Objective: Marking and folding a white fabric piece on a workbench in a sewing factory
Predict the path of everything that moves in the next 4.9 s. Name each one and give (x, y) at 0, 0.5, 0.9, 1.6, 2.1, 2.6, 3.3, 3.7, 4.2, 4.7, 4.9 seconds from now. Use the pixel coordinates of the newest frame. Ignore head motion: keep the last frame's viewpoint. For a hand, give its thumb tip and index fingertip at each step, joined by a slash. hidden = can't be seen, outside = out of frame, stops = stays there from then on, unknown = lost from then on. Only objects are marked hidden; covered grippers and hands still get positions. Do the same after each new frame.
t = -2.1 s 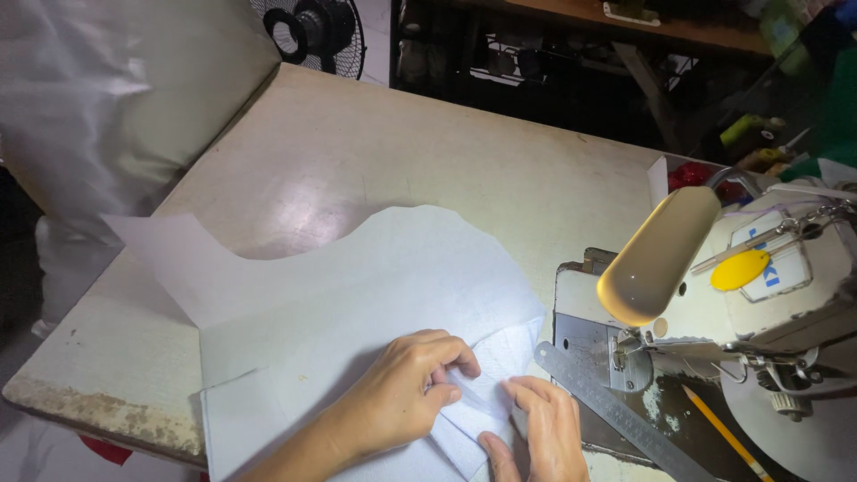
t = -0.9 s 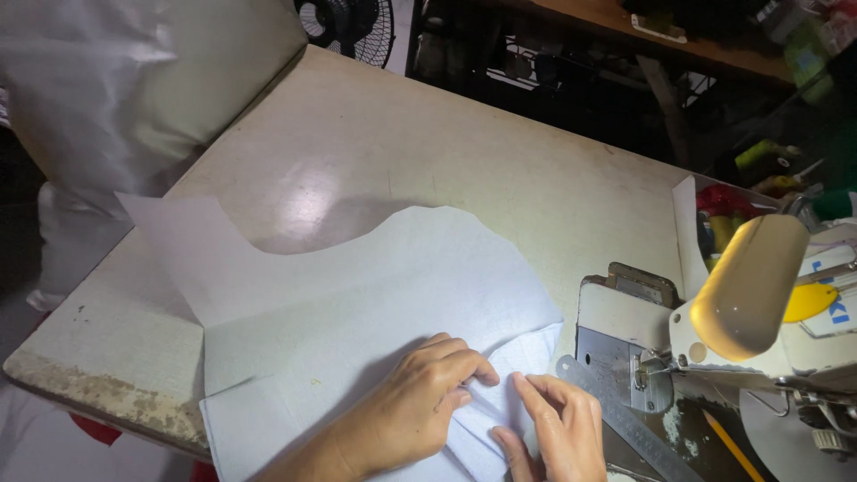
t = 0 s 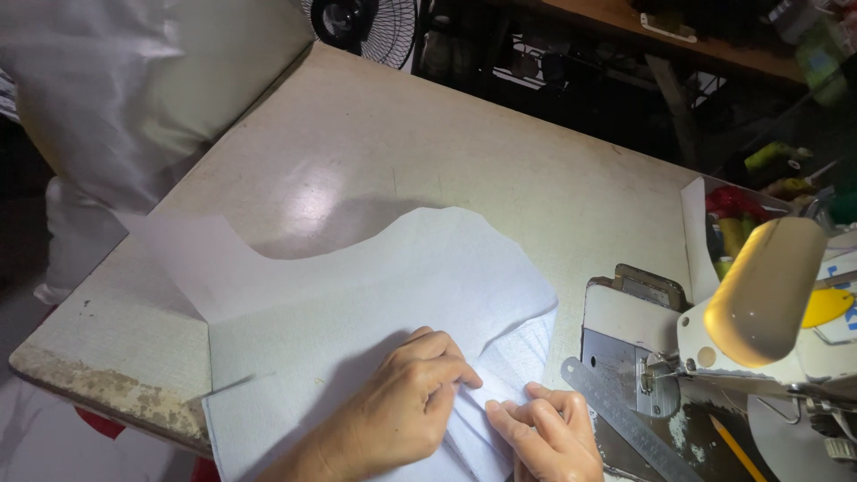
steel ruler: (645, 440) (645, 440) (645, 440) (645, 440) (645, 440) (645, 440) (645, 440) (645, 440) (645, 440) (645, 440) (585, 385)
left hand: (452, 386)/(479, 388) (451, 394)/(479, 393) (450, 397)/(481, 393) (442, 405)/(456, 411) (477, 411)/(494, 391) (475, 448)/(492, 404) (448, 444)/(492, 413) (453, 454)/(488, 417) (454, 458)/(486, 419) (453, 477)/(485, 430) (438, 476)/(471, 462)
right hand: (502, 415)/(490, 403) (534, 432)/(490, 403) (506, 417)/(488, 403) (509, 411)/(489, 395) (500, 423)/(495, 416) (576, 428)/(552, 416) (516, 453)/(504, 428) (525, 462)/(511, 440) (518, 444)/(497, 426) (594, 436)/(573, 409) (602, 421)/(602, 370)

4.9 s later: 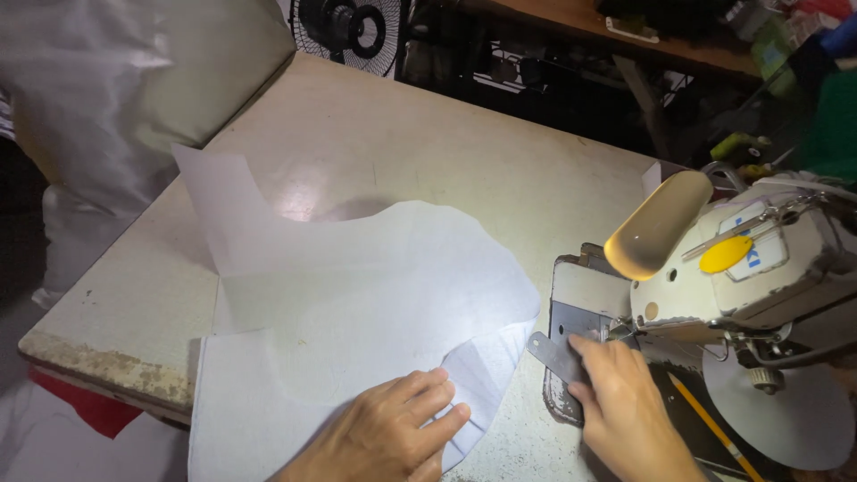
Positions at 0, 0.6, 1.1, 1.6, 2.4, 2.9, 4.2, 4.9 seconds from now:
white fabric piece: (359, 319) (359, 323) (359, 315) (334, 324) (340, 316) (351, 324) (382, 314) (384, 328)
steel ruler: (560, 356) (555, 393) (645, 462) (545, 464) (597, 449) (532, 466) (645, 423) (645, 423)
left hand: (420, 433)/(448, 417) (433, 437)/(448, 401) (427, 439)/(460, 389) (419, 403)/(431, 385) (407, 407)/(431, 374) (419, 415)/(412, 412) (455, 416)/(453, 403) (430, 425)/(432, 405)
right hand: (576, 388)/(574, 341) (565, 430)/(558, 367) (519, 457)/(472, 391) outside/(541, 436) (459, 413)/(442, 367) outside/(532, 437) (503, 421)/(522, 362) (520, 403)/(498, 372)

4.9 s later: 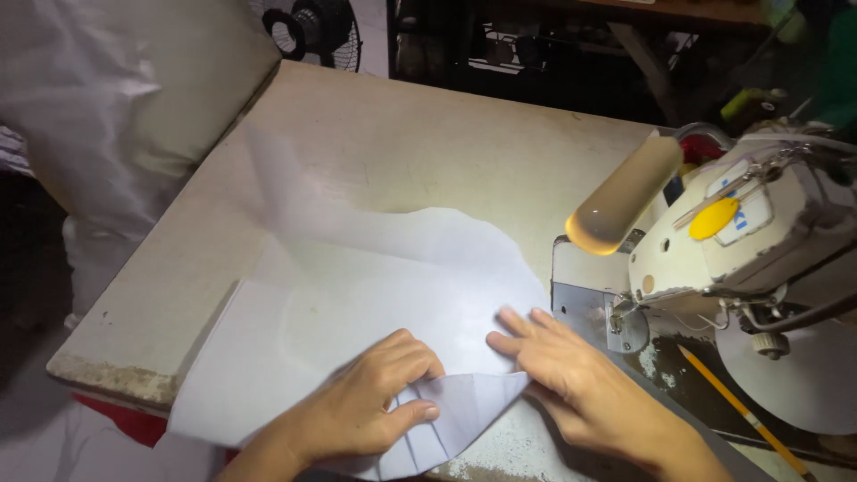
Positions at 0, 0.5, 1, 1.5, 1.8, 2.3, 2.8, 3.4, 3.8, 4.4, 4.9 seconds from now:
white fabric piece: (382, 321) (388, 298) (386, 295) (384, 296) (388, 293) (376, 287) stops
left hand: (433, 411)/(433, 391) (420, 403)/(413, 382) (408, 393)/(396, 383) (407, 403)/(413, 367) (404, 395)/(409, 409) (382, 421)/(406, 401) (393, 431)/(411, 408) (392, 441)/(432, 419) (391, 442)/(432, 421) (388, 436)/(413, 408) (396, 444)/(427, 418)
right hand: (521, 383)/(497, 354) (509, 397)/(493, 352) (493, 371)/(521, 370) (496, 368)/(517, 367) (497, 365)/(523, 364) (495, 358)/(518, 353) (493, 360)/(520, 350) (492, 362)/(518, 353) (491, 360)/(516, 351) stops

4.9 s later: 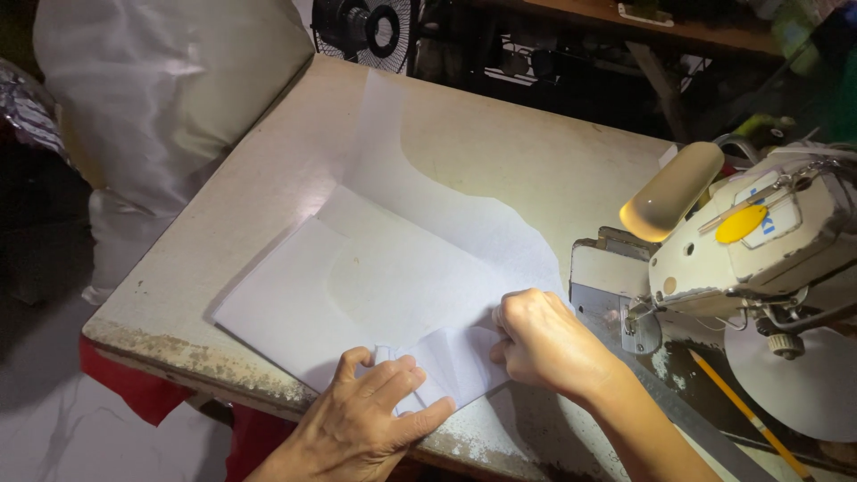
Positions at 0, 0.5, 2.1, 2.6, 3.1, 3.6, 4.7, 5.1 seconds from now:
white fabric piece: (399, 278) (400, 281) (388, 289) stops
left hand: (417, 427)/(448, 404) (415, 428)/(447, 406) (435, 423)/(444, 406) (440, 425)/(437, 370) (443, 431)/(439, 374) (440, 439)/(444, 402) (441, 430)/(454, 417) (435, 435)/(452, 419)
right hand: (501, 356)/(526, 347) (501, 357)/(521, 349) (498, 430)/(473, 395) unknown

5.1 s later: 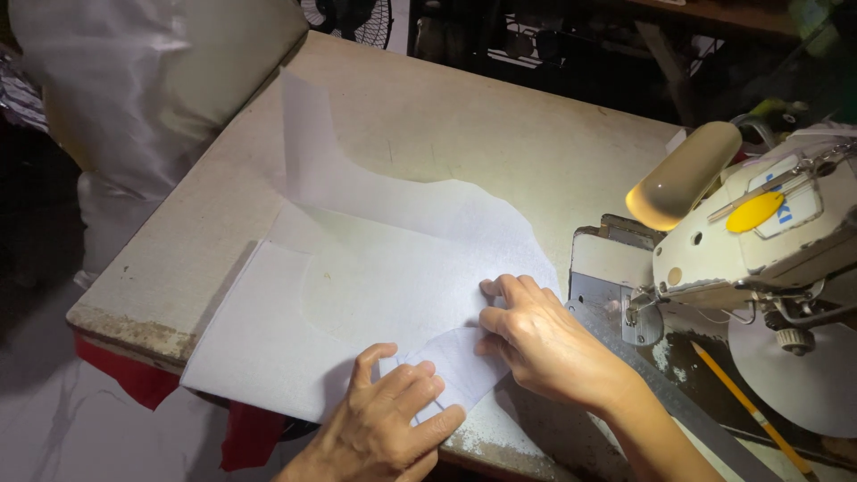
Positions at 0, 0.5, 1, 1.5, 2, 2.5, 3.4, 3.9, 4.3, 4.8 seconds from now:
white fabric piece: (383, 284) (380, 285) (381, 283) (385, 285) (387, 282) (383, 284) (353, 296) stops
left hand: (431, 428)/(449, 411) (425, 429)/(450, 409) (426, 423)/(438, 408) (424, 415)/(426, 427) (439, 386)/(449, 388) (428, 374)/(482, 357) (431, 357)/(445, 368) (420, 373)/(434, 371) (418, 371)/(422, 373) (412, 378)/(417, 382)
right hand: (484, 345)/(494, 337) (549, 376)/(551, 346) (491, 431)/(471, 407) (473, 439)/(458, 414) (469, 434)/(457, 414) (467, 436)/(457, 418) (469, 437)/(455, 420) (462, 453)/(455, 423) (455, 452)/(464, 437) (454, 440)/(468, 437)

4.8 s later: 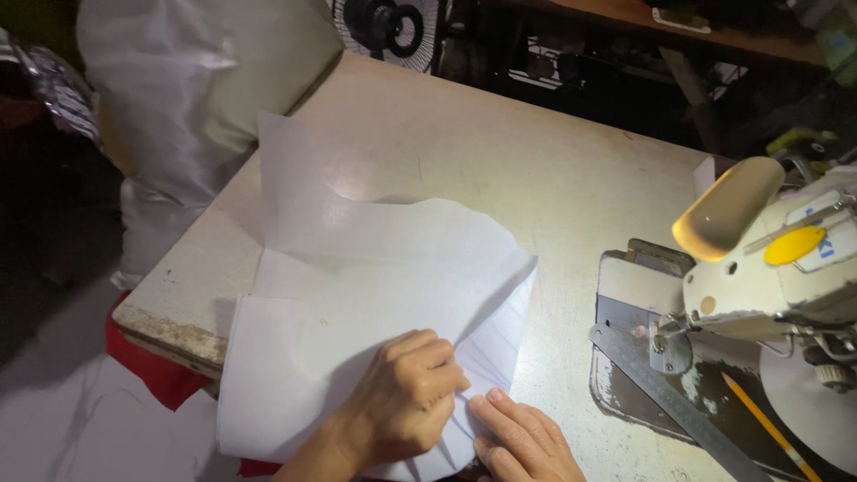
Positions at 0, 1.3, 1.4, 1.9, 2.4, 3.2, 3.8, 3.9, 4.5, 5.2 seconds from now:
white fabric piece: (379, 308) (372, 317) (372, 317) (370, 316) (366, 317) (361, 318) (356, 328) (355, 328) (378, 301) (377, 296)
left hand: (437, 395)/(442, 400) (415, 416)/(427, 410) (416, 415)/(426, 411) (409, 411)/(438, 392) (406, 412)/(435, 400) (417, 422)/(453, 388) (457, 416)/(443, 428) (453, 405)/(448, 407) (418, 406)/(430, 383) (414, 364)/(391, 392)
right hand: (475, 461)/(488, 459) (473, 434)/(487, 464) (474, 433)/(487, 465) (473, 426)/(488, 461) (471, 435)/(486, 457) (491, 450)/(482, 417) (519, 442)/(480, 414) (528, 442)/(491, 412) (531, 430)/(513, 413) (525, 425)/(511, 414)

